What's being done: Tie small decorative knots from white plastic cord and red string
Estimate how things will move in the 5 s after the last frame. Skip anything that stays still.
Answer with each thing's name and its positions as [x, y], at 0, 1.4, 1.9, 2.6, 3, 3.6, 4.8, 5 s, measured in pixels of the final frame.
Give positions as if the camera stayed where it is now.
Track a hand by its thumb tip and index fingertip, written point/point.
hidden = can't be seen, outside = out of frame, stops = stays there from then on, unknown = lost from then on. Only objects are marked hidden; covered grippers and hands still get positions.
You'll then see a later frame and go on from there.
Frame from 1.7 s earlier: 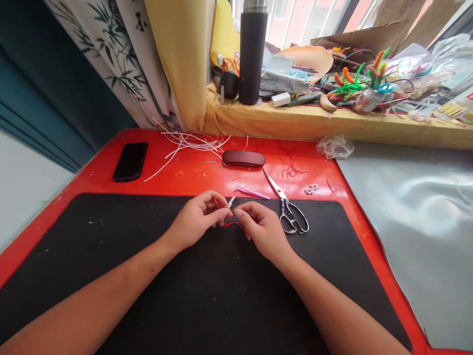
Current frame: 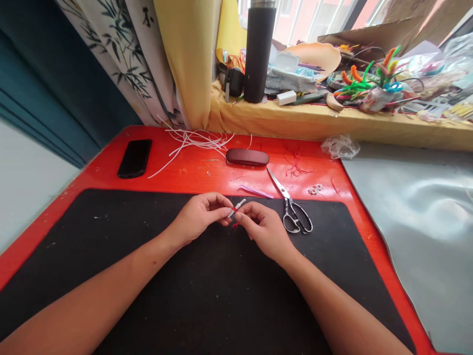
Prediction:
white cord bundle with red string: [236, 209] [230, 210] [231, 210] [232, 208] [226, 200] [226, 204] [229, 211] [229, 216]
left hand: [235, 212]/[232, 209] [220, 203]/[228, 207] [219, 202]/[227, 207] [227, 200]/[228, 208] [225, 193]/[223, 201] [226, 195]/[227, 203] [223, 201]/[226, 209] [222, 203]/[226, 211]
right hand: [235, 214]/[238, 220] [235, 220]/[242, 232] [237, 221]/[244, 232] [236, 219]/[242, 231] [237, 211]/[244, 225] [249, 202]/[246, 205] [233, 219]/[230, 230] [232, 223]/[231, 236]

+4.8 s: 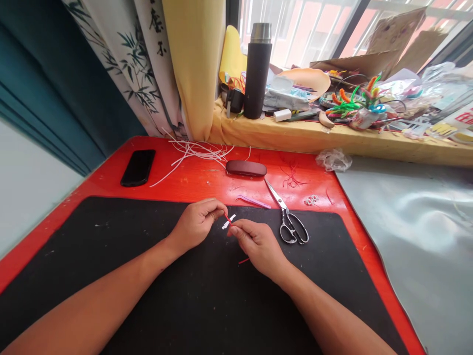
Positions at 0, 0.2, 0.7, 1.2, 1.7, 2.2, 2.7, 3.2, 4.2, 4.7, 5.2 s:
left hand: [223, 211]/[225, 219] [222, 212]/[226, 220] [229, 211]/[229, 216] [225, 204]/[224, 211] [228, 206]/[227, 212] [234, 214]/[233, 221] [228, 208]/[232, 211] [238, 221]/[235, 218] [235, 220]/[233, 216] [233, 218]/[230, 222] [231, 219]/[231, 222]
right hand: [232, 228]/[229, 240] [231, 232]/[230, 246] [231, 231]/[226, 240] [225, 238]/[223, 249] [238, 217]/[232, 219] [238, 219]/[238, 229] [233, 223]/[234, 232] stops

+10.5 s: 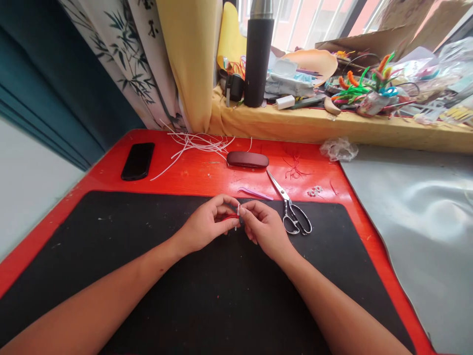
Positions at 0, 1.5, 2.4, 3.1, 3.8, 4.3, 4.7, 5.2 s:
left hand: [241, 221]/[237, 208] [243, 218]/[238, 224] [241, 218]/[237, 225] [242, 217]/[239, 224] [244, 220]/[239, 229] [240, 217]/[237, 223] [242, 215]/[236, 221] [235, 206]/[229, 207]
right hand: [239, 207]/[240, 216] [239, 207]/[241, 215] [240, 206]/[242, 215] [243, 205]/[242, 211] [242, 206]/[241, 211] [241, 207]/[239, 209] [240, 207]/[241, 210] [233, 217]/[234, 216]

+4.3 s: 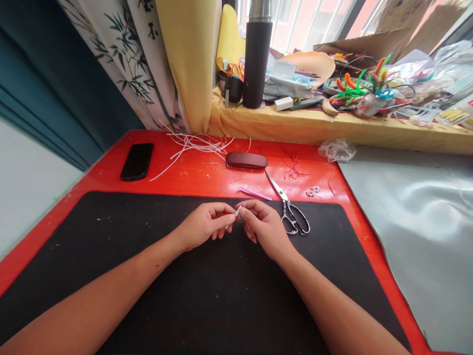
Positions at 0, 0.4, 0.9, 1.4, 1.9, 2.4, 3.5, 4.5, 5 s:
white cord bundle with red string: [236, 215] [236, 213] [229, 211] [227, 209] [227, 208] [233, 202] [226, 210] stops
left hand: [239, 217]/[236, 223] [241, 216]/[235, 221] [234, 207]/[228, 207] [234, 208]/[230, 203] [233, 211]/[230, 209] [213, 189]/[207, 178] [236, 210]/[229, 211] [240, 214]/[238, 212] [237, 210]/[232, 212]
right hand: [240, 208]/[238, 209] [239, 208]/[240, 211] [232, 217]/[233, 216] [231, 216]/[231, 218] [233, 213]/[231, 217] [237, 208]/[239, 217] [231, 217]/[233, 224] [231, 212]/[236, 223] [231, 213]/[236, 223]

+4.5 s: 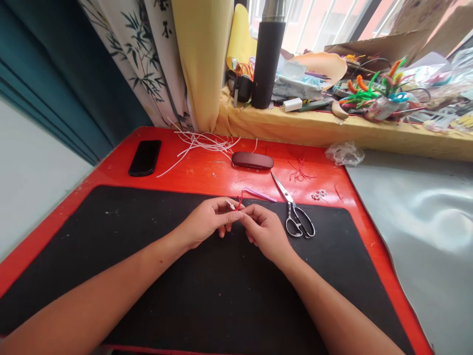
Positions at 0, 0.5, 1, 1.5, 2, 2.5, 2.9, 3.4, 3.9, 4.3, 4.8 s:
pink and purple cord pieces: [260, 194] [260, 194] [260, 194] [260, 194] [252, 192] [251, 210] [243, 206] [242, 203] [244, 201] [246, 199] [241, 208]
left hand: [246, 214]/[243, 212] [244, 209]/[237, 211] [241, 205]/[234, 210] [233, 201]/[231, 207] [231, 204]/[232, 208] [229, 198]/[235, 192] [231, 200]/[236, 194] [239, 209]/[240, 202] [239, 209]/[237, 203] [235, 200]/[233, 203] [231, 197]/[228, 199]
right hand: [237, 211]/[241, 222] [237, 212]/[241, 223] [239, 211]/[238, 219] [258, 195]/[258, 191] [259, 192]/[260, 194] [246, 206]/[252, 211] [233, 206]/[236, 206] [231, 204]/[236, 210] [230, 202]/[238, 209] [235, 200]/[236, 208] [240, 207]/[239, 219]

